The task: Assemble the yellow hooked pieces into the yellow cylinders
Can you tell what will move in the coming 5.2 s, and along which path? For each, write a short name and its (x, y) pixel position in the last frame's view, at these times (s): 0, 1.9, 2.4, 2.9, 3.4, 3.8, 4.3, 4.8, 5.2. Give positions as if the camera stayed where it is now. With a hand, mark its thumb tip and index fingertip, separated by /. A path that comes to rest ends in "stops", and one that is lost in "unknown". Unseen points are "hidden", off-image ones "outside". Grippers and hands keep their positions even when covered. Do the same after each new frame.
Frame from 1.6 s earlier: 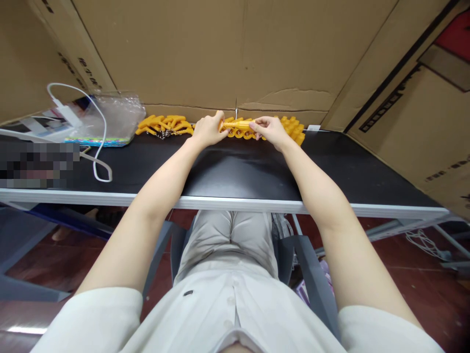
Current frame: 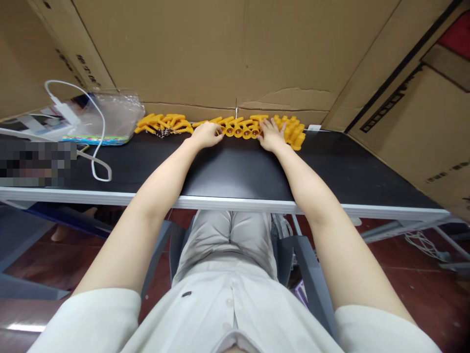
yellow hooked corkscrew handle: hidden (160, 102) (188, 103) (220, 106) (220, 110) (222, 112) (230, 125) (225, 128) (225, 126)
yellow plastic cylinder: hidden (262, 141) (256, 140) (251, 133) (254, 129) (257, 127) (250, 128) (248, 130) (249, 125)
left hand: (220, 136)/(221, 137) (166, 107)/(167, 112) (198, 102)/(187, 104) (226, 100)/(215, 109) (226, 104)/(214, 110) (227, 108)/(217, 112) (232, 135)/(233, 120) (224, 135)/(227, 130) (222, 133)/(225, 126)
right hand: (258, 137)/(257, 122) (258, 138)/(261, 133) (251, 147)/(256, 142) (250, 141)/(249, 134) (255, 137)/(252, 129) (254, 134)/(254, 127) (247, 134)/(244, 125) (246, 137)/(241, 128) (242, 134)/(244, 119)

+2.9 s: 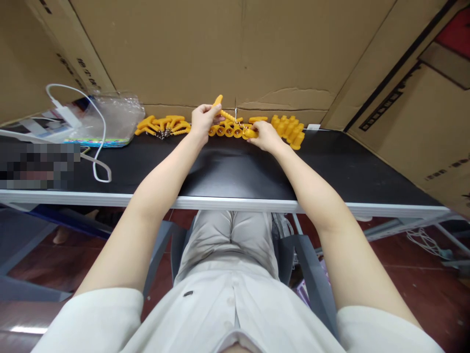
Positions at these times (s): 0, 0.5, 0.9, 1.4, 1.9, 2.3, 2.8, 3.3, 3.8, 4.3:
yellow hooked corkscrew handle: (220, 107) (219, 110) (221, 112) (229, 126) (225, 129) (224, 127) (225, 125) (225, 125) (226, 122) (226, 121)
yellow plastic cylinder: (250, 133) (253, 129) (256, 127) (249, 128) (248, 130) (248, 125) stops
left hand: (225, 101)/(214, 109) (226, 105)/(213, 111) (227, 109)/(216, 113) (232, 135)/(232, 120) (223, 135)/(226, 130) (221, 133)/(224, 127) (222, 132)/(225, 125) (221, 131)/(224, 123) (221, 130)/(223, 120) (222, 129)/(226, 115)
right hand: (249, 141)/(249, 134) (254, 137)/(251, 129) (254, 134)/(253, 127) (246, 134)/(243, 125) (245, 137)/(240, 129) (241, 134)/(243, 119) (247, 106)/(247, 130) (244, 120)/(250, 124) (251, 100)/(247, 124) (257, 100)/(248, 124)

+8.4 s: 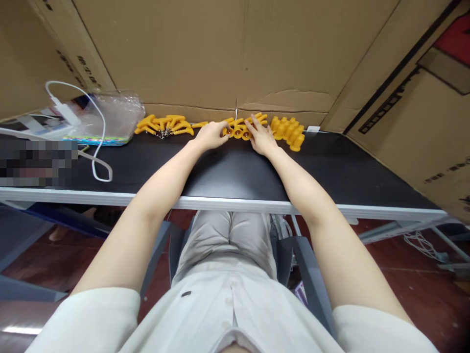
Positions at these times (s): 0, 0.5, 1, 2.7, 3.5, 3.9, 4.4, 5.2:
yellow hooked corkscrew handle: hidden hidden hidden (173, 120) (190, 110) (201, 105) (211, 105) (227, 122)
yellow plastic cylinder: hidden hidden (295, 142) (265, 139) (262, 139) (251, 138) (244, 135) (249, 132)
left hand: (225, 136)/(229, 132) (226, 136)/(230, 133) (225, 137)/(229, 135) (192, 122)/(184, 128) unknown
right hand: (248, 139)/(244, 120) (247, 141)/(245, 118) (297, 133)/(299, 127) (258, 146)/(262, 142) (255, 148)/(259, 142) (249, 148)/(251, 141) (240, 143)/(242, 142) (246, 137)/(246, 134)

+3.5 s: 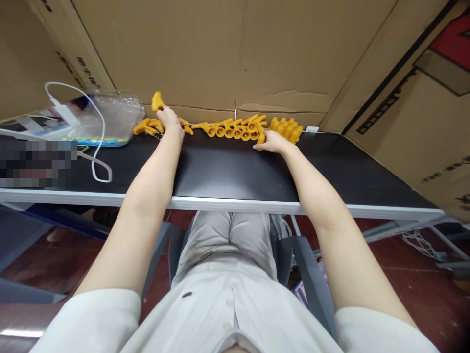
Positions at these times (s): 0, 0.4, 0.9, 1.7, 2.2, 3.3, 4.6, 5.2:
yellow hooked corkscrew handle: (190, 111) (200, 105) (210, 106) (227, 123) (227, 131) (224, 124) stops
yellow plastic cylinder: (261, 139) (251, 139) (244, 136) (249, 132) (249, 130) (249, 123) stops
right hand: (255, 148)/(259, 143) (249, 148)/(250, 142) (239, 143)/(242, 142) (245, 138)/(245, 135) (244, 137)/(242, 127) (245, 118)/(252, 125) (245, 122)/(248, 114) (242, 122)/(250, 116)

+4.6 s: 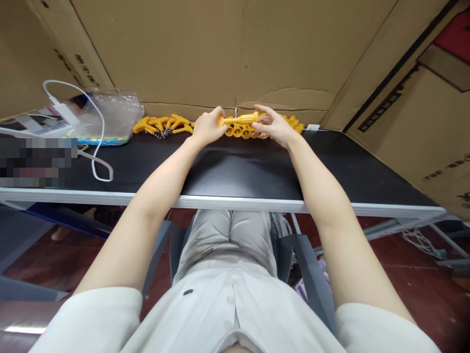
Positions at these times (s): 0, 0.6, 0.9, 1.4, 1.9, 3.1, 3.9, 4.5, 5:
yellow hooked corkscrew handle: (224, 121) (223, 120) (224, 120) (223, 120) (224, 121) (227, 120) (245, 108) (242, 108) (243, 115)
yellow plastic cylinder: (249, 119) (248, 119) (248, 120) (249, 118) (247, 118) (252, 119) (267, 113) (244, 121) (245, 122)
left hand: (222, 128)/(225, 117) (225, 126)/(225, 115) (228, 127)/(226, 115) (227, 128)/(226, 114) (226, 127)/(226, 114) (229, 127)/(228, 116) (226, 128)/(222, 105) (219, 128)/(220, 122) (221, 131)/(222, 128)
right hand: (246, 120)/(249, 113) (243, 120)/(250, 114) (248, 105)/(249, 121) (245, 114)/(250, 115) (245, 105)/(251, 119) (252, 94)/(256, 117) (271, 93)/(267, 110) (243, 123)/(240, 115) (247, 118)/(251, 115)

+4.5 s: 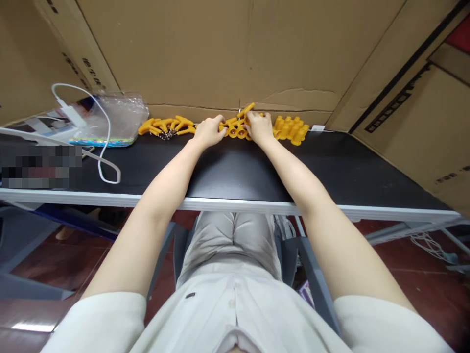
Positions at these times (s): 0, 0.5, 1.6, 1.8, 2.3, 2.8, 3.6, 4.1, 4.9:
yellow hooked corkscrew handle: hidden hidden hidden hidden hidden (173, 126) (189, 111) (201, 115) (230, 124)
yellow plastic cylinder: hidden hidden hidden (280, 144) (276, 142) (275, 140) (274, 139) (272, 125) (257, 126)
left hand: (223, 130)/(224, 124) (225, 133)/(226, 130) (209, 140)/(209, 126) (208, 146)/(211, 127) (201, 135)/(202, 124) (193, 132)/(185, 128) (197, 104)/(189, 105) (209, 110)/(204, 108) (231, 128)/(236, 127)
right hand: (247, 124)/(244, 116) (251, 120)/(255, 116) unknown

